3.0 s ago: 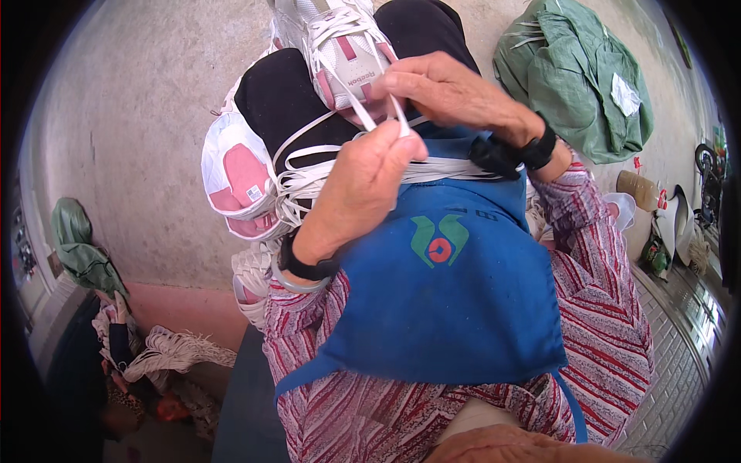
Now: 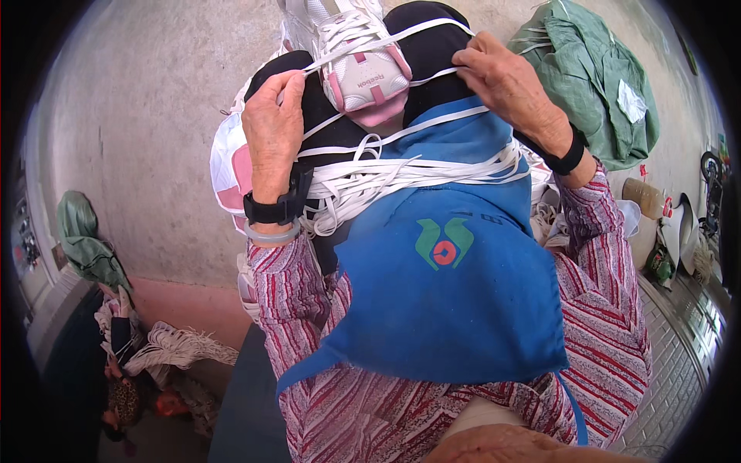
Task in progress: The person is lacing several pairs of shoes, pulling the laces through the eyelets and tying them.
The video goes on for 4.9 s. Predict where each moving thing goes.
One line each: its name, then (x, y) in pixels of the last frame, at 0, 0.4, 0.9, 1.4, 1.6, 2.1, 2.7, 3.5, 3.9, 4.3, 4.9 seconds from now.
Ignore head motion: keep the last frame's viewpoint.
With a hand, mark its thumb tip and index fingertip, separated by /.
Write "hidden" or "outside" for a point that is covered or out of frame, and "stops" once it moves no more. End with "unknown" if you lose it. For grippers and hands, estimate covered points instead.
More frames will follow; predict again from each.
white flat shoelace: (376, 44) (376, 44) (386, 42) (381, 42) (383, 41) (353, 38) (352, 42) (354, 39) (331, 49) (353, 38) (350, 36)
left hand: (304, 77)/(300, 75) (307, 68)/(304, 70) (308, 62)/(308, 67) (309, 57)/(312, 64) (316, 57)/(315, 62) (340, 78)/(311, 59) (325, 70)/(328, 54) (333, 70)/(336, 54) (356, 99)/(352, 97) (332, 69)/(325, 73) (322, 65)/(312, 66)
right hand: (456, 70)/(452, 58) (436, 76)/(432, 68) (432, 59)/(431, 54) (434, 67)/(430, 59) (428, 62)/(427, 56) (395, 32)/(404, 28) (390, 49)/(407, 36) (387, 55)/(393, 47) (378, 71)/(376, 65) (397, 119)/(400, 111) (403, 78)/(388, 75)

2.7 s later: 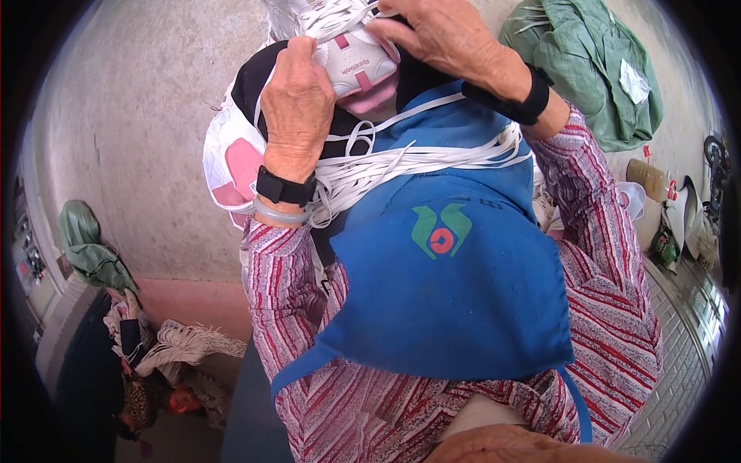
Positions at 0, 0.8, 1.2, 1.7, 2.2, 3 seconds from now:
white flat shoelace: (336, 28) (338, 25) (313, 37) (335, 24) (332, 22) (326, 29)
left hand: (310, 59)/(311, 42) (319, 58)/(320, 42) (343, 87)/(339, 84) (317, 57)/(310, 62) (306, 54)/(296, 56) (323, 52)/(315, 45)
right hand: (376, 33)/(394, 18) (375, 38)/(380, 30) (363, 56)/(361, 50) (385, 105)/(388, 96) (389, 61)/(374, 60) (346, 45)/(351, 34)

